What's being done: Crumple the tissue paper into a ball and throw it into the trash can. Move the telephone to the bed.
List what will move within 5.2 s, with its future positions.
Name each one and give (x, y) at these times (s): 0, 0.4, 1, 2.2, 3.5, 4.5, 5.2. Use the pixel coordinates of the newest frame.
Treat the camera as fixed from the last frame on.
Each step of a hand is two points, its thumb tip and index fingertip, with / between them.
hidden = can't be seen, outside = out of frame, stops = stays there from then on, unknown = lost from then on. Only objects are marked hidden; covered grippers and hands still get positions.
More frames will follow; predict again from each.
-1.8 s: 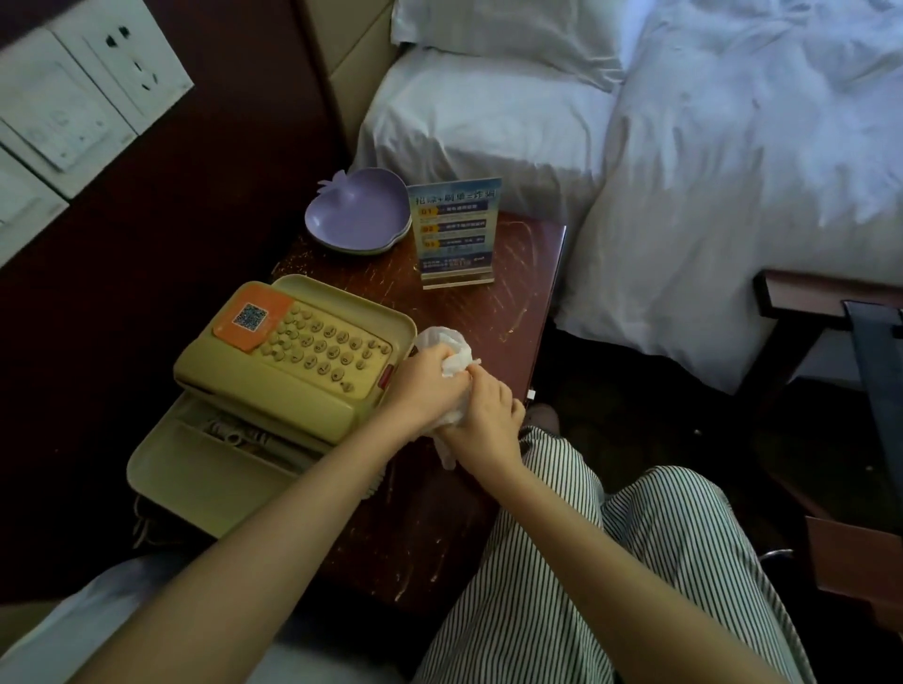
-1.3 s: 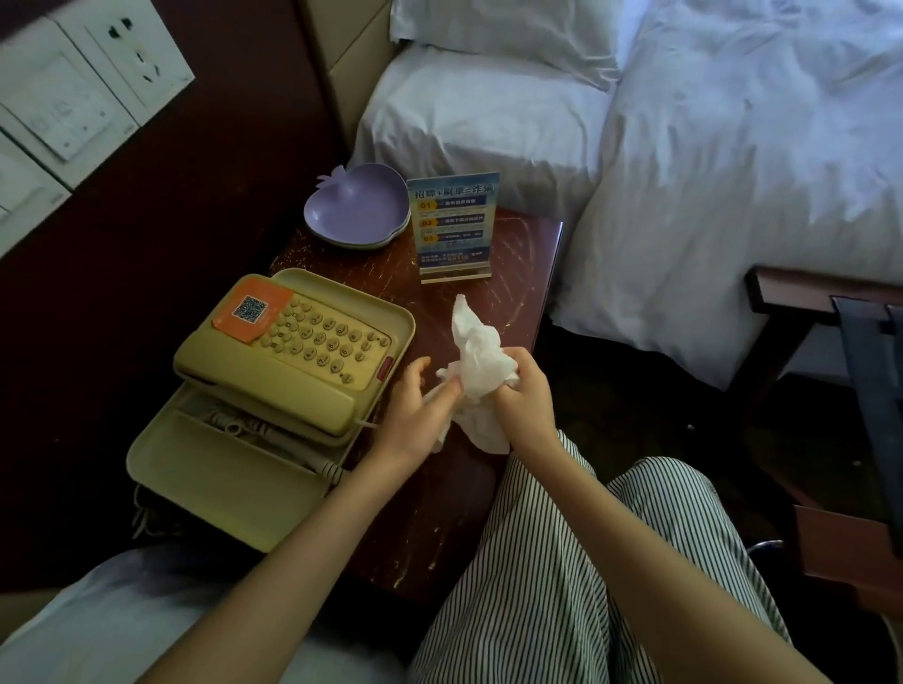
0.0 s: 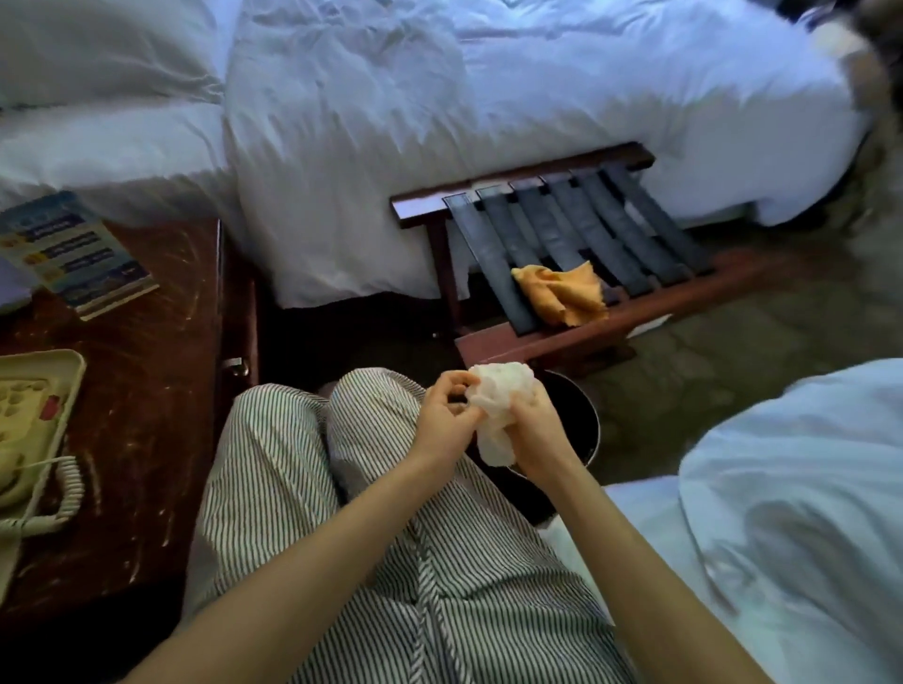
white tissue paper: (498, 401) (567, 449) (557, 442) hidden hidden hidden hidden
yellow telephone with tray: (17, 430) (17, 430) (17, 430) (17, 430) (17, 430) outside outside
left hand: (487, 402)/(483, 383) (558, 436)/(563, 442) (541, 443)/(540, 433) (571, 403)/(570, 406) (24, 428)/(26, 435) outside outside
right hand: (478, 389)/(491, 375) (562, 448)/(562, 433) (564, 440)/(560, 438) (585, 404)/(572, 411) (99, 364)/(106, 373) outside/(18, 347) outside

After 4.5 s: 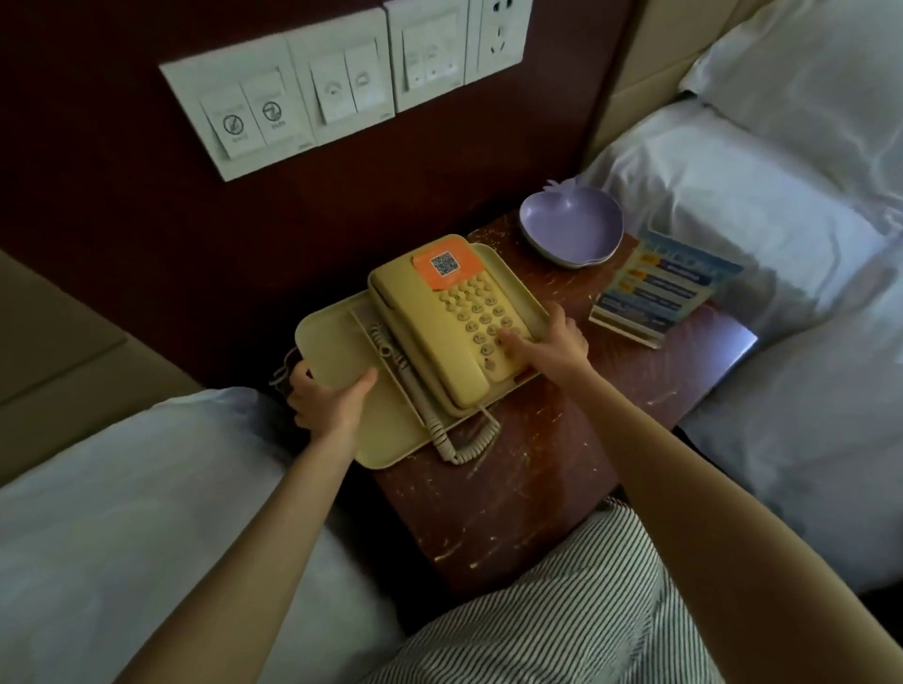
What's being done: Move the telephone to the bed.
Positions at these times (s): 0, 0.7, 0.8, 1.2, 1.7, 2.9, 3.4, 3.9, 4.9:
yellow telephone with tray: (443, 333) (443, 338) (442, 340) (401, 374) (291, 439) (151, 533) (153, 537) (156, 529) (125, 491)
left hand: (373, 370)/(312, 365) (361, 351)/(317, 376) (357, 346)/(312, 373) (288, 385)/(260, 398) (110, 494)/(103, 502) outside outside outside (368, 371)/(348, 356)
right hand: (498, 330)/(544, 301) (494, 333)/(531, 309) (501, 337)/(535, 315) (462, 374)/(499, 337) (344, 449)/(387, 408) (177, 567)/(234, 507) (171, 589)/(245, 506) (167, 584)/(257, 495) (433, 401)/(443, 380)

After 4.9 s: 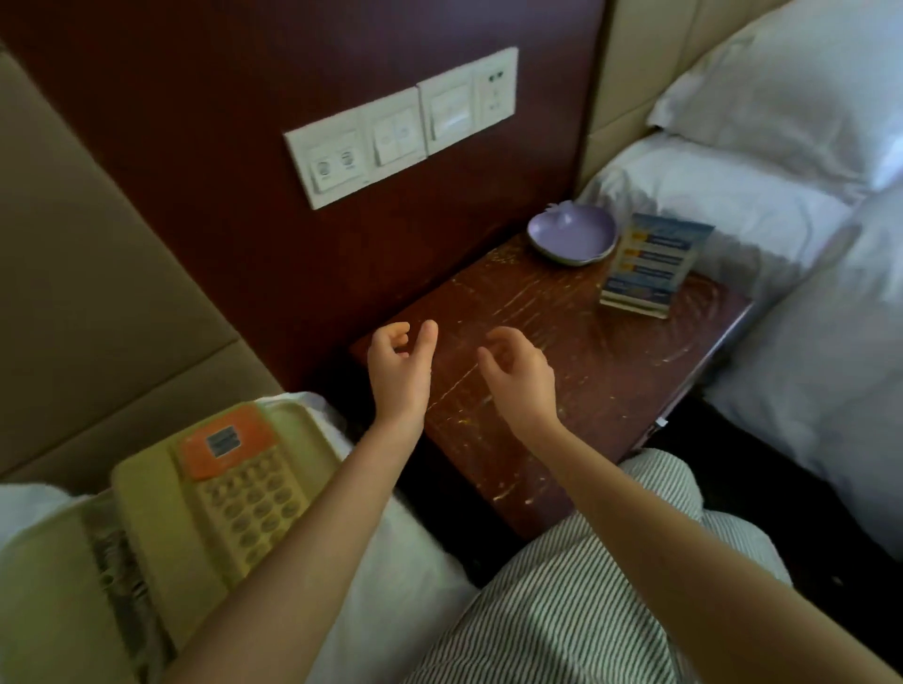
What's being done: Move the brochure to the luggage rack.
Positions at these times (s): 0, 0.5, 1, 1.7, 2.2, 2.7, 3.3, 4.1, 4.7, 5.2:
blue brochure stand: (652, 265) (652, 265) (632, 282) (685, 290) (740, 342) outside outside outside outside outside
left hand: (428, 319)/(410, 319) (631, 244)/(602, 240) (649, 232)/(632, 229) (721, 225)/(709, 233) (759, 280)/(772, 290) outside outside outside outside outside
right hand: (478, 346)/(484, 334) (651, 298)/(663, 284) (666, 277)/(691, 271) (698, 291)/(710, 297) (772, 367)/(788, 363) outside outside outside outside outside

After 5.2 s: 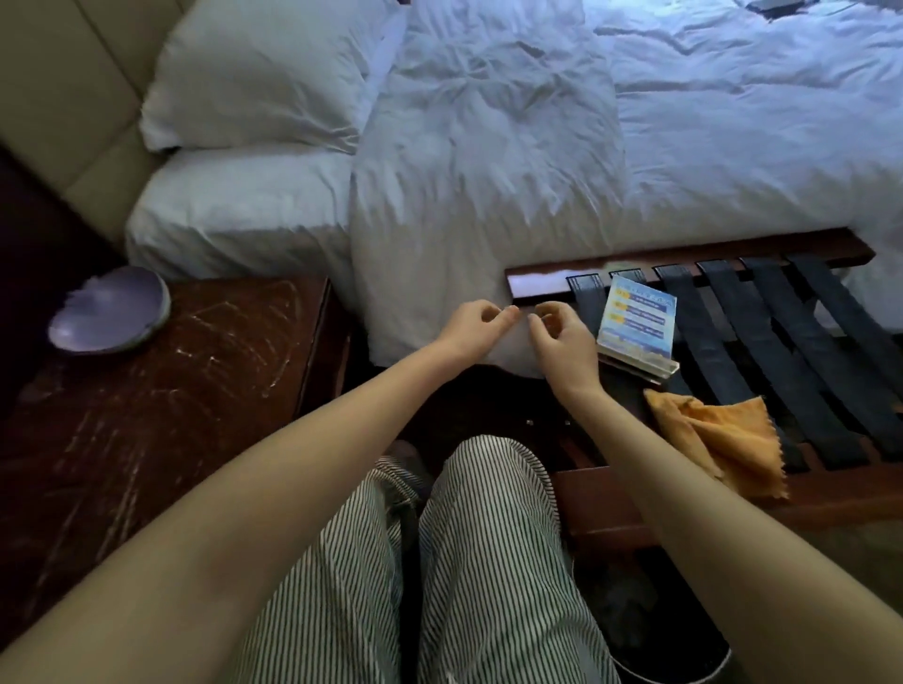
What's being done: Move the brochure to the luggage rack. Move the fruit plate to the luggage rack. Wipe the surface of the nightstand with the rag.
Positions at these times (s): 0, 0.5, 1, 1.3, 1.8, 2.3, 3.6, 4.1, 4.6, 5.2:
purple apple-shaped plate: (109, 310) (109, 310) (109, 310) (110, 312) (100, 304) (220, 316) (689, 314) (750, 344) stops
orange rag: (722, 439) (722, 439) (722, 439) (722, 439) (722, 439) (722, 439) (722, 439) (722, 439) (716, 454) (637, 408)
left hand: (516, 308)/(505, 329) (214, 330)/(225, 350) (82, 357)/(85, 372) (102, 338)/(88, 359) (85, 357)/(64, 354) (188, 368)/(173, 362) (644, 339)/(628, 333) (707, 371)/(692, 357) (727, 444)/(704, 428) (643, 377)/(638, 374)
right hand: (528, 318)/(536, 310) (280, 334)/(291, 328) (167, 340)/(179, 330) (189, 330)/(185, 322) (175, 330)/(205, 313) (266, 328)/(288, 324) (705, 363)/(716, 353) (761, 395)/(766, 386) (759, 410)/(756, 403) (664, 390)/(650, 401)

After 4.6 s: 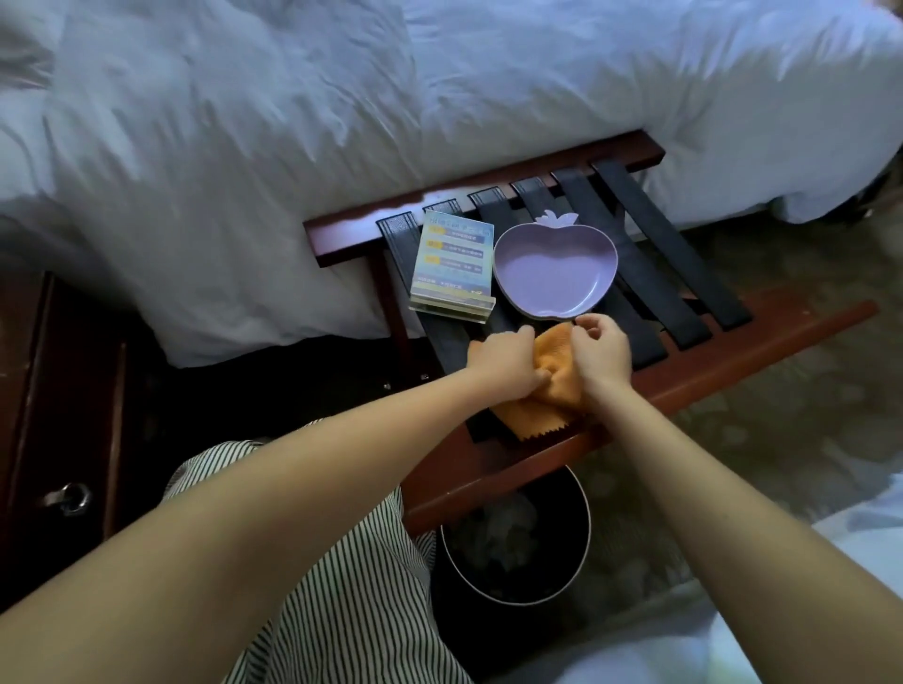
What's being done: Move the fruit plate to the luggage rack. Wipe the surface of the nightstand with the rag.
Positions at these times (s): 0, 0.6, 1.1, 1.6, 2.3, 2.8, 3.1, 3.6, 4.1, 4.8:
orange rag: (545, 381) (441, 354) (18, 435) outside outside outside outside outside outside outside
left hand: (549, 371)/(528, 359) (426, 328)/(418, 327) outside unknown
right hand: (575, 329)/(574, 321) (458, 336)/(452, 350) outside unknown

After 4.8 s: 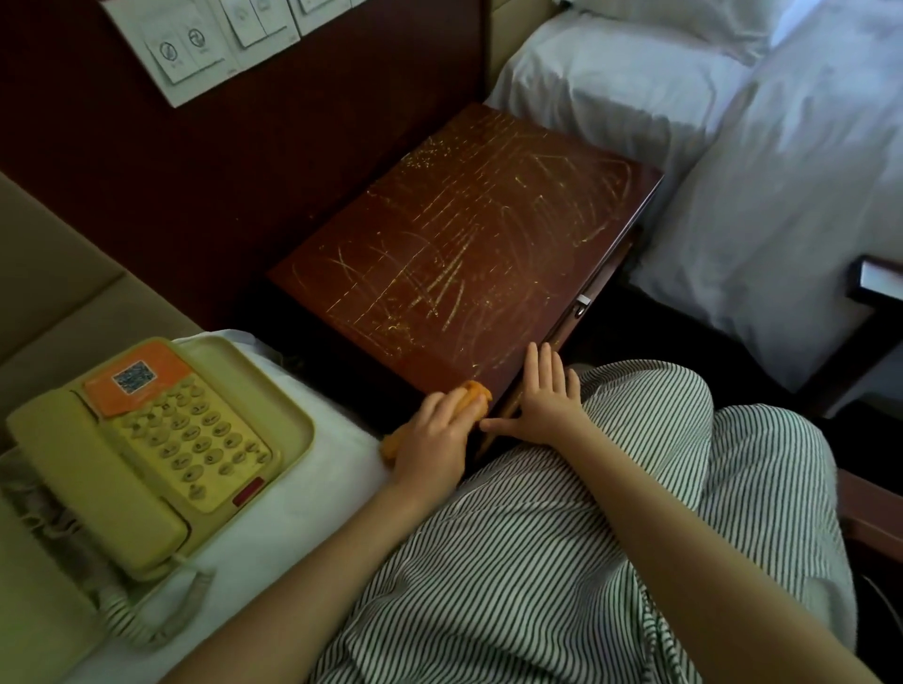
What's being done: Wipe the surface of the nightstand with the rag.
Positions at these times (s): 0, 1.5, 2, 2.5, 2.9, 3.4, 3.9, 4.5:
orange rag: (459, 403) (426, 357) (447, 374) (459, 385) (461, 376) (441, 351) (424, 345) (429, 351)
left hand: (458, 437)/(479, 397) (418, 374)/(437, 344) (431, 399)/(458, 368) (444, 406)/(474, 379) (487, 385)/(503, 347) (453, 355)/(469, 314) (428, 353)/(442, 318) (433, 361)/(450, 332)
right hand: (475, 422)/(533, 341) (480, 424)/(538, 338) (482, 423)/(539, 337) (488, 411)/(537, 336) (492, 407)/(545, 333) stops

